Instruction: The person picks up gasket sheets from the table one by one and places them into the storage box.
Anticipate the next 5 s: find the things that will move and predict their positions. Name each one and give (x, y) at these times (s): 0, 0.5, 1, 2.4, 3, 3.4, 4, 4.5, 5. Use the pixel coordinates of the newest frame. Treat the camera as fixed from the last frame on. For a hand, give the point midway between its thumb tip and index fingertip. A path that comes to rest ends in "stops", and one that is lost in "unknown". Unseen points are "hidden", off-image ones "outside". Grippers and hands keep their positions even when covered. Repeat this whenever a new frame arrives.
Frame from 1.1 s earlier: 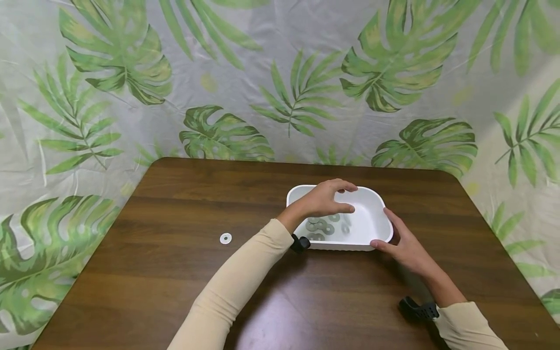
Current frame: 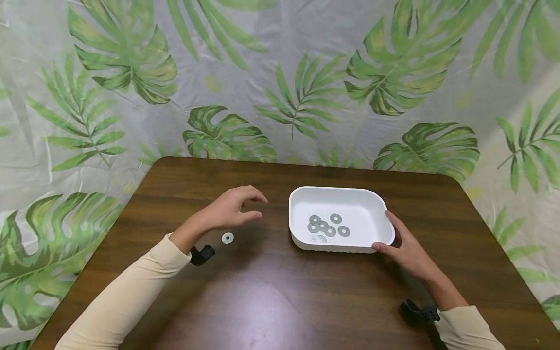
round metal washer gasket: (227, 237) (227, 237) (227, 237) (228, 236) (227, 233) (228, 234) (235, 226) (255, 193) (281, 181)
left hand: (269, 210) (240, 228) (232, 236) (229, 235) (232, 234) (232, 234) (239, 228) (259, 196) (285, 183)

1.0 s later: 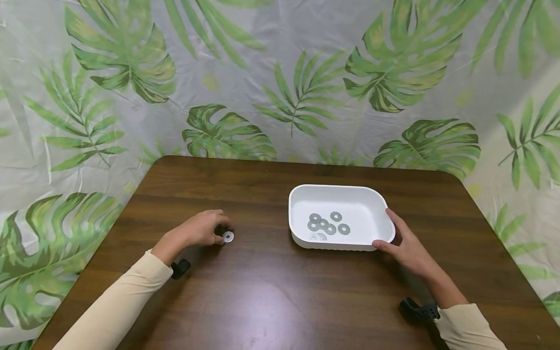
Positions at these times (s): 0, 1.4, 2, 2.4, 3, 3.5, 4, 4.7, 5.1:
round metal washer gasket: (228, 236) (228, 234) (227, 232) (228, 232) (235, 225) (254, 192) (280, 179) (346, 181) (359, 191)
left hand: (232, 235) (229, 234) (232, 233) (232, 233) (239, 227) (259, 195) (284, 181) (348, 183) (363, 191)

